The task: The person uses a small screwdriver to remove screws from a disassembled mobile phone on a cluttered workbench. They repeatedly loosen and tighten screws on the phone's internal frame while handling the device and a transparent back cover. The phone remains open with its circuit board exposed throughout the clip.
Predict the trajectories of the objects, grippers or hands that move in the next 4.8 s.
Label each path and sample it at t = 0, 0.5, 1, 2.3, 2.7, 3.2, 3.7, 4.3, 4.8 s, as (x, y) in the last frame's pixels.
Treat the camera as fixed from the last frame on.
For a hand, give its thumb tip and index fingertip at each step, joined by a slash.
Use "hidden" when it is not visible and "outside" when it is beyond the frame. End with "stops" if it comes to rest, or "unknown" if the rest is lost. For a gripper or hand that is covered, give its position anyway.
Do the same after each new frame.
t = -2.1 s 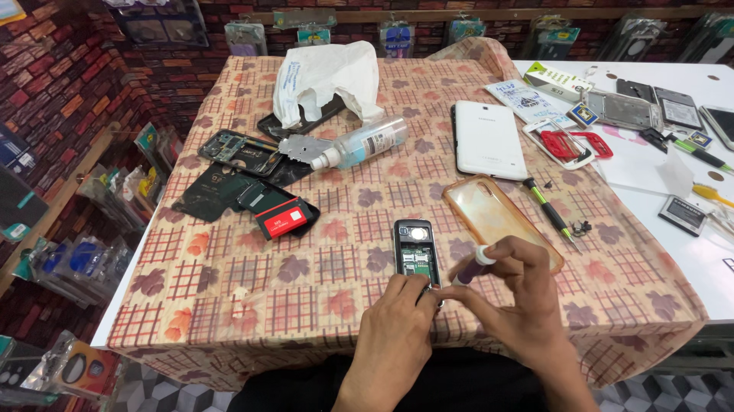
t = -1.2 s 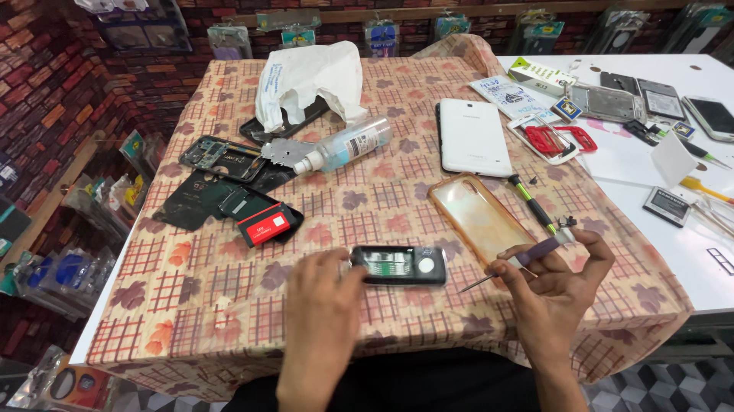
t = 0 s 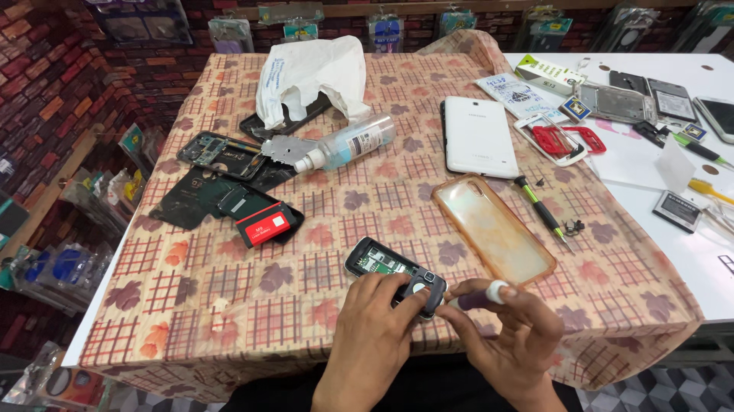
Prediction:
small black phone with exposed circuit board: (395, 275) (393, 272) (402, 264) (405, 279) (410, 270) (410, 266) (408, 266) (402, 279) (402, 278)
purple screwdriver with white cap: (468, 301) (443, 275) (468, 340) (536, 347) (521, 312) (504, 293) (478, 281) (471, 272) (459, 303)
left hand: (407, 318)/(426, 290) (397, 326)/(417, 300) (409, 320)/(423, 299) (444, 335)/(416, 299) (414, 320)/(415, 286) (431, 316)/(436, 271) (431, 314)/(437, 263) (414, 304)/(416, 271) (431, 324)/(426, 269)
right hand: (444, 310)/(504, 287) (432, 304)/(454, 254) (463, 336)/(484, 320) (499, 340)/(519, 326) (498, 316)/(578, 307) (478, 301)/(546, 279) (476, 286)/(512, 259) (470, 274)/(497, 248) (451, 308)/(474, 286)

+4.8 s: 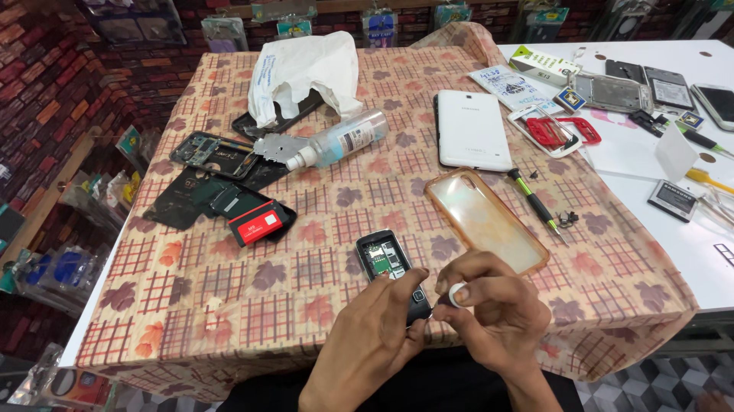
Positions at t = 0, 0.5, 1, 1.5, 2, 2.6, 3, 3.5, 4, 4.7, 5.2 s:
small black phone with exposed circuit board: (392, 277) (391, 275) (394, 274) (395, 273) (394, 272) (395, 272) (396, 273) (394, 274) (393, 271) (384, 255) (385, 260)
purple screwdriver with white cap: (448, 301) (452, 293) (458, 285) (454, 282) (449, 280) (454, 277) (468, 273) (530, 227) (528, 220) stops
left hand: (422, 323)/(416, 268) (424, 317)/(417, 276) (423, 320)/(415, 284) (422, 318)/(413, 289) (420, 320)/(411, 286) (417, 324)/(417, 283) (421, 322)/(418, 289) (433, 323)/(418, 295) (417, 322)/(413, 295) (374, 308)/(389, 262) (360, 307)/(383, 268)
right hand: (440, 306)/(463, 284) (450, 303)/(471, 282) (465, 291)/(486, 265) (455, 284)/(475, 256) (459, 288)/(473, 263) (472, 275)/(480, 250) (489, 270)/(499, 246) (549, 222)/(572, 211) (546, 213)/(572, 205) (555, 211)/(583, 203) (550, 211)/(584, 206)

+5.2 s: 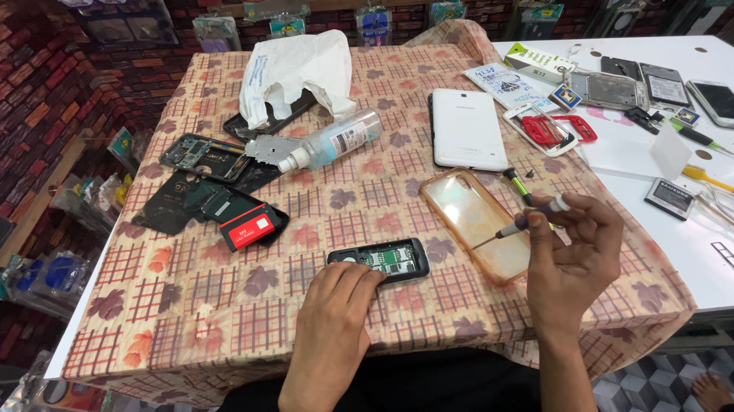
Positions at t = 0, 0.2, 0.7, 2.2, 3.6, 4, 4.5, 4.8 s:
small black phone with exposed circuit board: (378, 263) (380, 267) (382, 270) (391, 272) stops
purple screwdriver with white cap: (526, 222) (529, 222) (532, 221) (480, 267) (436, 287) (454, 280) (446, 273) (448, 271)
left hand: (354, 311)/(376, 272) (352, 308)/(375, 275) (369, 300)/(378, 271) (408, 323)/(406, 297) (414, 310)/(414, 293) (415, 311)/(412, 294) (414, 320)/(417, 305) (409, 320)/(415, 302)
right hand: (543, 212)/(576, 206) (537, 213)/(568, 204) (539, 214)/(571, 207) (492, 263)/(536, 246) (436, 300)/(455, 271) (460, 283)/(477, 261) (450, 269)/(469, 242) (452, 272)/(471, 244)

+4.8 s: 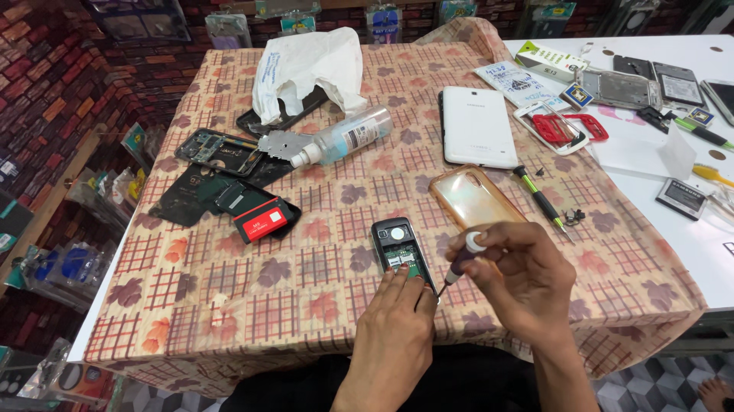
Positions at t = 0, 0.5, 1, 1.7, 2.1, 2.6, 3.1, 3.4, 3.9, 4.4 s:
small black phone with exposed circuit board: (404, 264) (406, 263) (404, 264) (405, 264) (408, 264) (430, 263) (478, 206) (503, 196) (508, 192) (509, 193)
purple screwdriver with white cap: (461, 263) (463, 271) (470, 266) (486, 263) (484, 223) (459, 206) (559, 178) (578, 200) (583, 217) (582, 222)
left hand: (420, 313)/(427, 295) (422, 314)/(428, 297) (420, 314)/(427, 293) (422, 314)/(426, 298) (423, 312)/(429, 290) (407, 324)/(425, 293) (428, 298)/(453, 271) (425, 303)/(448, 270) (425, 305)/(444, 274) (432, 301)/(441, 273)
right hand: (465, 264)/(485, 237) (448, 294)/(484, 254) (469, 278)/(494, 243) (486, 272)/(519, 239) (481, 236)/(505, 199) (431, 231)/(447, 211) (515, 194)/(519, 176) (537, 198)/(551, 174) (540, 203)/(559, 180) (542, 203)/(562, 179)

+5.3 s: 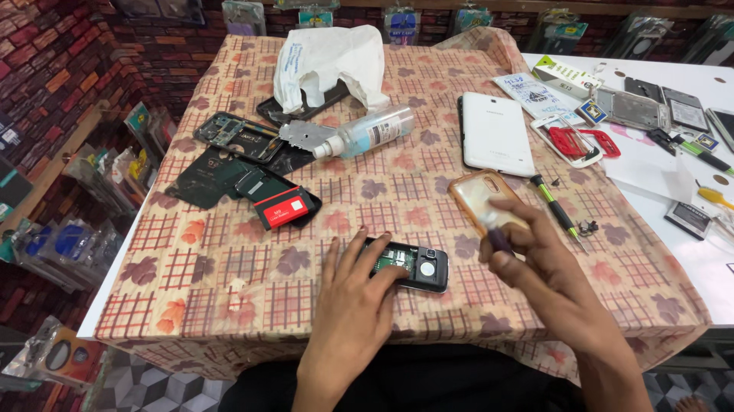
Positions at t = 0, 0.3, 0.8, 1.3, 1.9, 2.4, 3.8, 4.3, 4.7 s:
purple screwdriver with white cap: (498, 240) (500, 248) (490, 265) (480, 273) (476, 277) (483, 271) (485, 263) stops
left hand: (390, 291)/(398, 272) (419, 297)/(409, 282) (417, 298)/(410, 284) (417, 298)/(410, 283) (428, 295)/(426, 268) (433, 295)/(439, 276) (434, 306)/(430, 272) stops
right hand: (493, 255)/(488, 205) (484, 257)/(528, 218) (472, 277)/(521, 245) (458, 288)/(501, 261) (485, 282)/(501, 260) (497, 269)/(519, 252) (459, 271)/(450, 247) (466, 269)/(453, 251) (460, 280)/(447, 254)

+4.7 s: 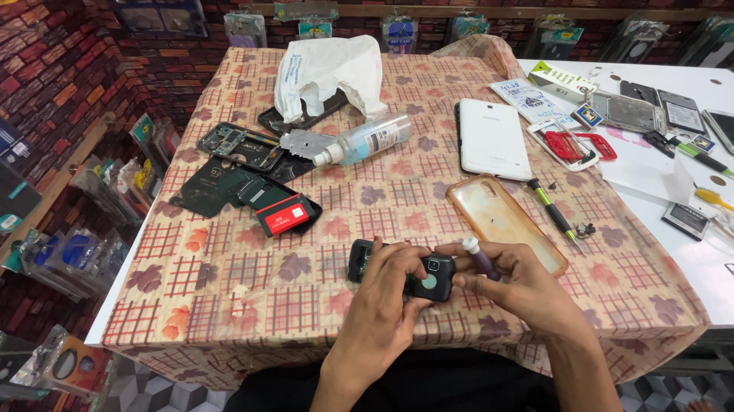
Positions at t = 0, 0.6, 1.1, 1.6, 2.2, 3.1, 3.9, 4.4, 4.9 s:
small black phone with exposed circuit board: (401, 269) (403, 258) (408, 257) (409, 253) (443, 229) (504, 209) (504, 207) (507, 191) (416, 257)
purple screwdriver with white cap: (484, 263) (478, 246) (475, 238) (468, 230) (517, 225) (573, 237) (561, 246) (583, 246) (508, 254)
left hand: (427, 303)/(423, 270) (375, 294)/(343, 227) (373, 295)/(370, 237) (365, 293)/(367, 233) (368, 282)/(360, 225) (378, 286)/(371, 233) (381, 289)/(372, 244) (381, 288)/(373, 247) (425, 299)/(396, 223)
right hand: (456, 282)/(443, 256) (452, 264)/(440, 230) (451, 263)/(446, 219) (450, 247)/(436, 212) (487, 240)/(486, 218) (537, 233)/(549, 221) (531, 234)/(546, 227) (544, 230)/(561, 221) (462, 258)/(464, 236)

